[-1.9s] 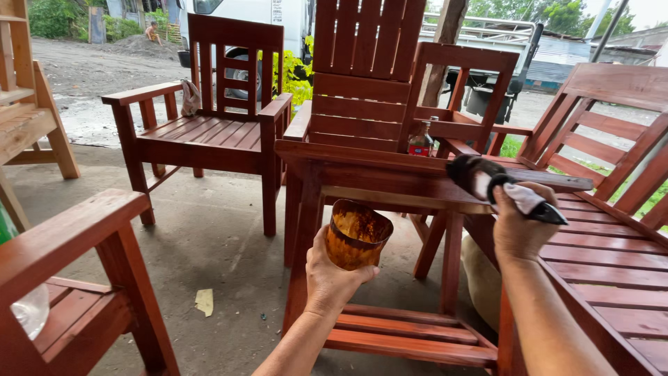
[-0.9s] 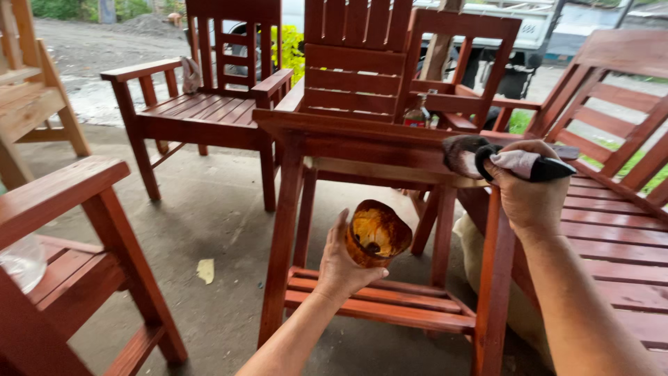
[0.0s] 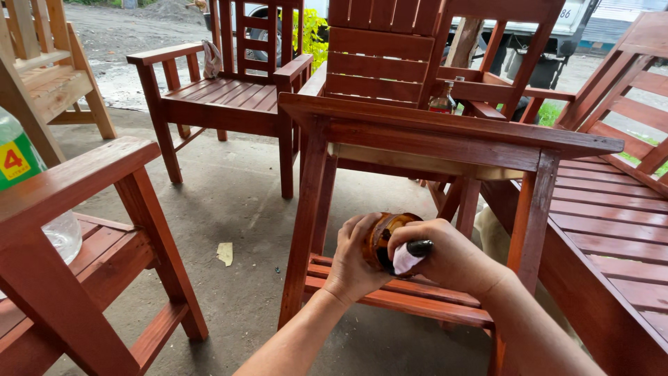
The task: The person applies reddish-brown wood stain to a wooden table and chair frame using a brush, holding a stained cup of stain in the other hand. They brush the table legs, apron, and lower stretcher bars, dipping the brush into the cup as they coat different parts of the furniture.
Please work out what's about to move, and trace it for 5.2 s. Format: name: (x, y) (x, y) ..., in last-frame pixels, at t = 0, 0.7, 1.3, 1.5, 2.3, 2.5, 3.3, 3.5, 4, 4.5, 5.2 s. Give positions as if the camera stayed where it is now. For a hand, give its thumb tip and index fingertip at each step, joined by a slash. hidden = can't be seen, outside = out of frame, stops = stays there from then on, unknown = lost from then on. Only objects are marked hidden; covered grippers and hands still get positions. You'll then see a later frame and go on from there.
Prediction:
amber stained plastic cup: (386, 240) (389, 212) (360, 211) (358, 211) (399, 215) (404, 216) (372, 204) (333, 199) (280, 206) (280, 200) (271, 206)
black paintbrush wrapped in white cloth: (402, 257) (462, 184) (391, 130) (374, 125) (572, 171) (613, 181) (523, 141) (416, 129) (265, 122) (333, 155) (308, 279)
left hand: (403, 271)/(378, 213) (397, 243)/(370, 198) (369, 243)/(338, 196) (367, 243)/(337, 197) (408, 251)/(376, 203) (413, 252)/(381, 203) (384, 243)/(349, 190) (347, 234)/(313, 185) (300, 234)/(268, 196) (301, 224)/(267, 192) (291, 233)/(242, 200)
right hand: (402, 266)/(395, 256) (467, 184)/(473, 175) (389, 137)/(407, 127) (371, 128)/(388, 121) (571, 173)/(601, 171) (611, 185)/(639, 182) (525, 146)/(520, 142) (415, 134)/(412, 127) (264, 132)/(260, 122) (329, 163)/(326, 156) (307, 304)/(304, 298)

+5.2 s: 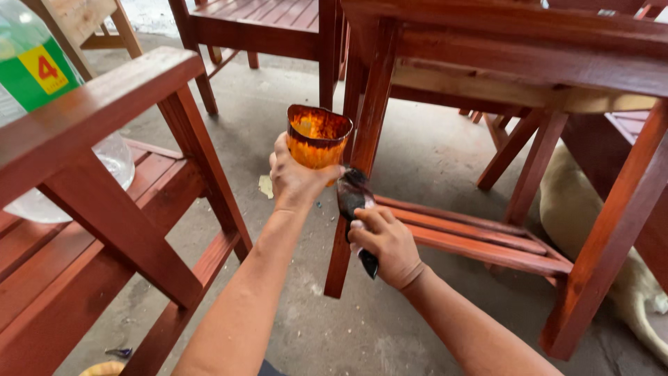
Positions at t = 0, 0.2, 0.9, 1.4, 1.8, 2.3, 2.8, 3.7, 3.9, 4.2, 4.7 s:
amber stained plastic cup: (317, 138) (312, 143) (311, 148) (310, 156) (321, 146) (329, 141) (333, 138) (337, 138) (340, 136) (346, 133) (398, 131)
black paintbrush wrapped in white cloth: (358, 217) (350, 272) (350, 339) (419, 196) (416, 105) (409, 146) (387, 236) (372, 282) (372, 272) (380, 261) (407, 245)
left hand: (340, 169)/(286, 131) (337, 173)/(284, 138) (337, 176)/(285, 142) (334, 181)/(284, 149) (346, 174)/(294, 138) (353, 170)/(299, 132) (357, 168)/(300, 130) (361, 173)/(306, 130) (365, 172)/(311, 128) (369, 169)/(315, 122) (419, 175)/(369, 116)
right hand: (356, 241)/(355, 236) (349, 297)/(349, 291) (359, 368)/(358, 364) (409, 203)/(415, 198) (405, 111)/(408, 103) (397, 147)/(409, 143) (377, 234)/(388, 233) (369, 279)/(376, 273) (369, 267)/(374, 262) (376, 260)/(384, 259) (403, 249)/(410, 245)

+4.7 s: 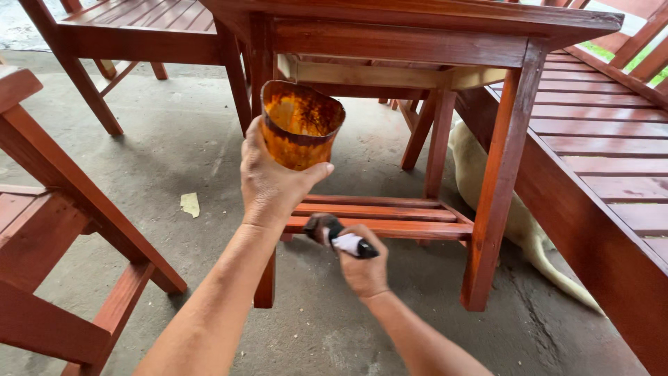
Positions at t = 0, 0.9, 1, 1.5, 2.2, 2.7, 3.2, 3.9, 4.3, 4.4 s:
amber stained plastic cup: (300, 126) (380, 145) (383, 145) (392, 145) (383, 153) (373, 153) (377, 152) (403, 153) (424, 161) (432, 164)
black paintbrush wrapped in white cloth: (338, 237) (458, 263) (442, 287) (442, 299) (445, 189) (441, 124) (488, 148) (525, 148) (506, 230) (506, 243)
left hand: (328, 167)/(267, 115) (400, 183)/(344, 133) (402, 185)/(348, 135) (410, 186)/(356, 135) (403, 188)/(351, 140) (391, 189)/(339, 142) (396, 186)/(348, 140) (419, 192)/(372, 140) (439, 198)/(395, 148) (445, 203)/(401, 150)
right hand: (335, 242)/(341, 236) (460, 283)/(453, 268) (449, 299)/(437, 296) (427, 314)/(429, 314) (440, 190)/(441, 191) (451, 115)/(438, 110) (495, 154)/(481, 149) (518, 175)/(522, 164) (504, 249)/(506, 244) (504, 264)/(504, 259)

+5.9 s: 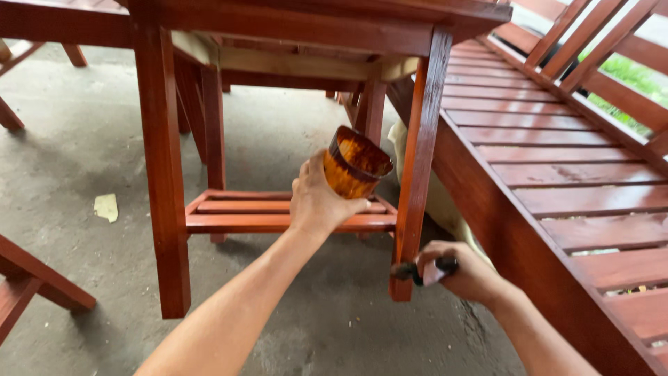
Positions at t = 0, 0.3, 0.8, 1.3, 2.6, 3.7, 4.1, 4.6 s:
amber stained plastic cup: (355, 164) (342, 168) (332, 199) (304, 198) (248, 167) (199, 147) (211, 144) (229, 144)
black paintbrush wrapped in white cloth: (423, 269) (440, 163) (365, 180) (323, 214) (381, 190) (265, 179) (275, 184) (291, 164)
left hand: (368, 207)/(321, 149) (354, 208)/(309, 152) (338, 233)/(309, 170) (313, 235)/(283, 173) (271, 206)/(209, 150) (230, 193)/(148, 131) (241, 191)/(162, 130) (256, 191)/(183, 129)
right hand: (434, 277)/(424, 272) (439, 168)/(436, 166) (368, 191)/(363, 183) (328, 228)/(314, 217) (380, 187)/(379, 179) (238, 183)/(242, 180) (250, 181)/(246, 179) (278, 170)/(279, 169)

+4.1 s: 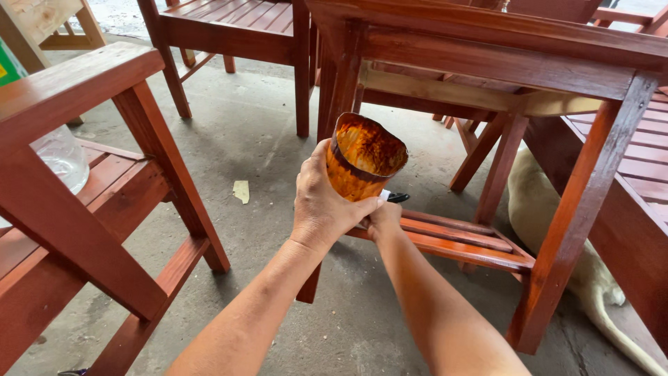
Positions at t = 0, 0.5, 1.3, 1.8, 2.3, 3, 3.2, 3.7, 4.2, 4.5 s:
amber stained plastic cup: (364, 157) (378, 159) (404, 166) (411, 169) (389, 172) (390, 190) (394, 200) (397, 203) (380, 189) (374, 173)
black paintbrush wrapped in white cloth: (386, 198) (406, 182) (483, 222) (514, 203) (488, 222) (472, 163) (495, 159) (414, 223) (495, 170) (414, 200)
left hand: (380, 202)/(328, 139) (392, 204)/(343, 140) (415, 213)/(367, 148) (422, 213)/(374, 149) (402, 214)/(355, 154) (398, 224)/(363, 165) (400, 233)/(371, 172) (400, 231)/(385, 179) (390, 226)/(353, 169) (385, 218)/(342, 152)
right hand: (365, 191)/(360, 188) (393, 186)/(392, 185) (484, 218)/(481, 211) (517, 209)/(506, 206) (493, 222)/(491, 228) (464, 165)/(471, 146) (490, 171)/(497, 153) (412, 230)/(402, 220) (508, 167)/(512, 157) (410, 192)/(411, 193)

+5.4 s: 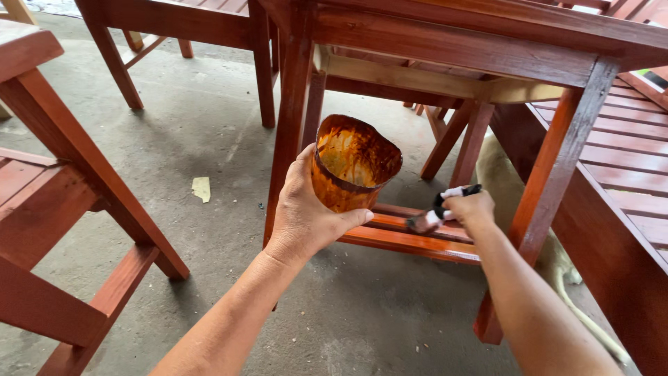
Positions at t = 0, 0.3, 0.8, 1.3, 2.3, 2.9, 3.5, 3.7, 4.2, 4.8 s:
amber stained plastic cup: (354, 164) (357, 163) (334, 153) (308, 154) (354, 169) (347, 162) (297, 158) (309, 156) (336, 156) (371, 179)
black paintbrush wrapped in white cloth: (443, 208) (470, 200) (389, 199) (351, 177) (438, 200) (435, 199) (349, 182) (357, 184) (375, 189) (395, 271)
left hand: (370, 215)/(313, 143) (372, 214)/(320, 141) (353, 205)/(295, 132) (330, 205)/(271, 135) (369, 218)/(316, 147) (364, 211)/(311, 140) (318, 208)/(259, 136) (331, 206)/(268, 136) (355, 206)/(300, 135) (377, 227)/(336, 158)
right hand: (445, 202)/(445, 194) (466, 202)/(470, 202) (389, 188)/(395, 185) (331, 165)/(330, 168) (441, 192)/(450, 189) (435, 192)/(433, 190) (327, 170)/(325, 175) (326, 166)/(315, 156) (362, 187)/(361, 183) (412, 262)/(402, 254)

